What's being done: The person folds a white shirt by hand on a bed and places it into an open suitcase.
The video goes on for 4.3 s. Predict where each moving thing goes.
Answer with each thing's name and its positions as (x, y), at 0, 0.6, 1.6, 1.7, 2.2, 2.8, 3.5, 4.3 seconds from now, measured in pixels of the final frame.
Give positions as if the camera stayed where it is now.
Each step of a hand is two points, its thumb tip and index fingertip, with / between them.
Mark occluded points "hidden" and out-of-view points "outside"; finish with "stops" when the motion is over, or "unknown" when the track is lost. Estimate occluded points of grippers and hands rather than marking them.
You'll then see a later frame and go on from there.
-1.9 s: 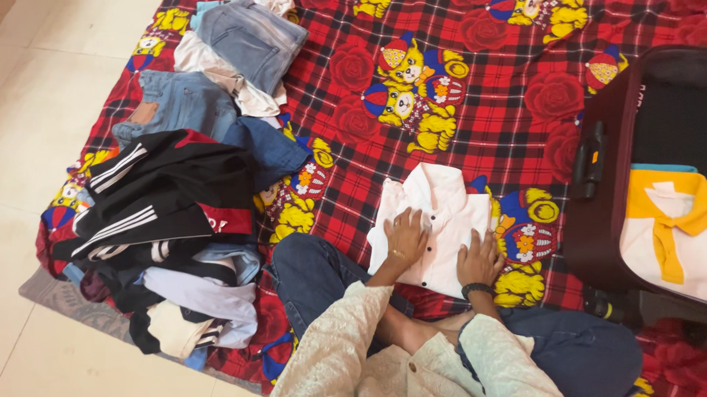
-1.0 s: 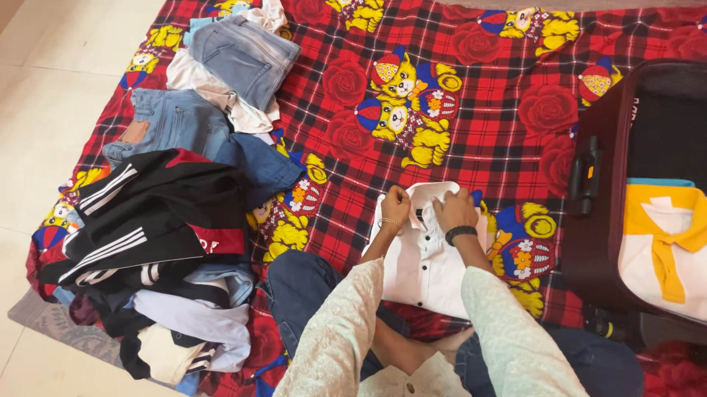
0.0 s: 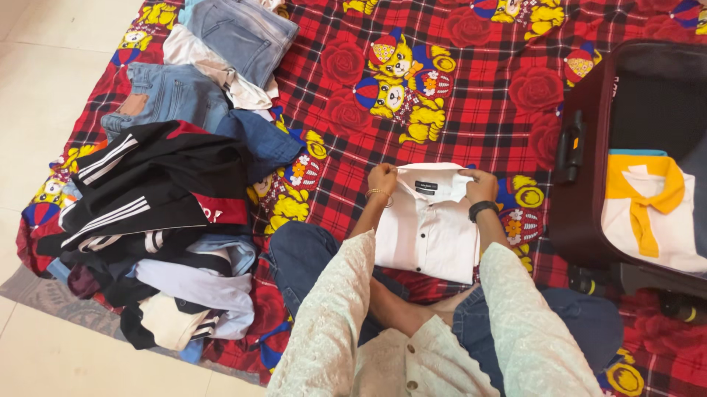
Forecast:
left hand: (396, 167)/(395, 168) (391, 169)/(396, 177) (429, 170)/(421, 177) (428, 168)/(422, 175) (424, 164)/(416, 170) (429, 177)/(425, 173) (447, 182)/(450, 179) (437, 170)/(443, 163)
right hand: (473, 188)/(462, 171) (462, 191)/(459, 180) (464, 179)/(455, 182) (461, 180)/(453, 182) (464, 194)/(459, 197) (471, 192)/(460, 195) (473, 189)/(464, 191) (468, 194)/(463, 182)

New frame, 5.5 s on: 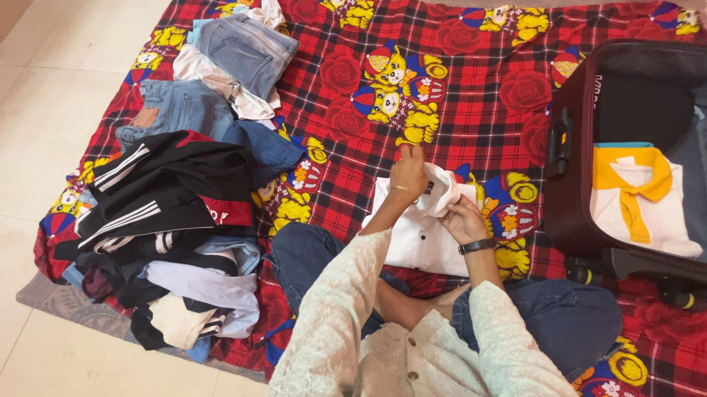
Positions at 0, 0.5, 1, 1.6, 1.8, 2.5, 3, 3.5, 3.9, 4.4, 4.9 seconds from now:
left hand: (419, 170)/(418, 155) (445, 184)/(437, 176) (421, 189)/(419, 174) (403, 170)/(399, 174) (403, 174)/(400, 175) (403, 174)/(405, 179) (405, 171)/(408, 173) (407, 174)/(408, 176) (405, 170)/(402, 172) (409, 195)/(402, 182) (402, 185)/(402, 173)
right hand: (449, 206)/(446, 192) (452, 200)/(449, 197) (455, 186)/(451, 184) (467, 186)/(460, 183) (468, 183)/(462, 181) (471, 182)/(462, 181) (459, 185)/(471, 174) (408, 191)/(413, 184) (408, 193)/(411, 186) (448, 187)/(440, 170) (454, 187)/(463, 188)

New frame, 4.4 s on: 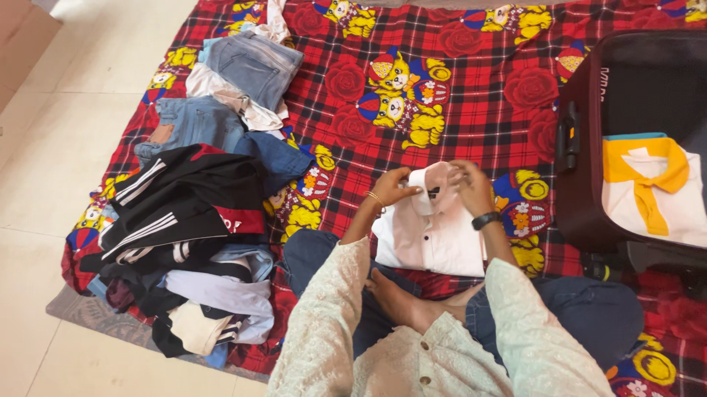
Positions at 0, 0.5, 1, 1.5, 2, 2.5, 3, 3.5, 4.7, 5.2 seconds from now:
left hand: (421, 191)/(415, 179) (415, 182)/(414, 170) (410, 172)/(389, 162) (398, 165)/(398, 170) (397, 223)/(380, 221) (390, 221)/(376, 204) (425, 243)/(419, 213) (427, 247)/(430, 218) (421, 226)/(399, 199) (428, 242)/(409, 212)
right hand: (461, 182)/(452, 165) (467, 182)/(477, 183) (482, 174)/(479, 176) (482, 176)/(478, 174) (474, 233)/(479, 231) (470, 232)/(482, 223) (425, 234)/(431, 212) (442, 220)/(451, 199) (458, 201)/(474, 181) (433, 216)/(446, 198)

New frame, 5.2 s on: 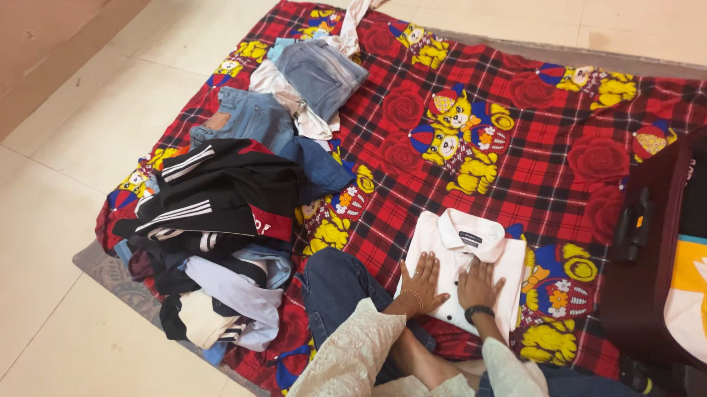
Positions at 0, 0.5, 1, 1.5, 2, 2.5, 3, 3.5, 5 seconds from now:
left hand: (449, 294)/(435, 258) (449, 291)/(437, 255) (468, 303)/(470, 269) (468, 304)/(465, 270) (468, 298)/(463, 263) (448, 288)/(440, 253) (445, 287)/(438, 254) (441, 288)/(445, 263) (426, 263)/(424, 259)
right hand: (460, 269)/(478, 252) (462, 263)/(476, 253) (468, 285)/(491, 266) (468, 271)/(486, 248) (466, 264)/(482, 242) (459, 287)/(476, 266) (451, 284)/(465, 263) (456, 267)/(449, 258) (489, 278)/(498, 276)

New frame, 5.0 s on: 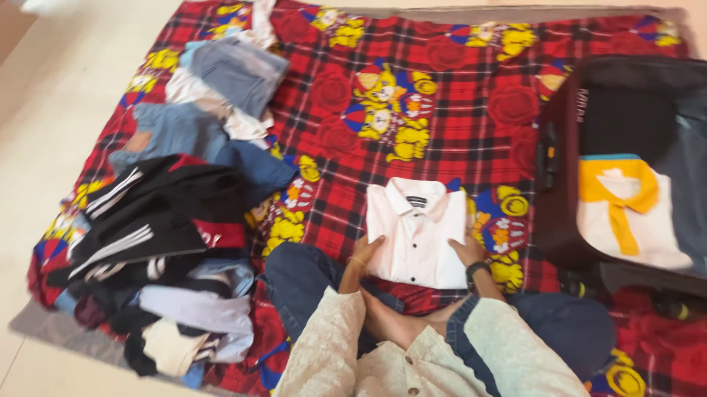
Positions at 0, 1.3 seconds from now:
white button-up shirt: (415, 235) (669, 139)
left hand: (386, 234)/(384, 231) (615, 147)/(604, 133)
right hand: (444, 235)/(453, 232) outside

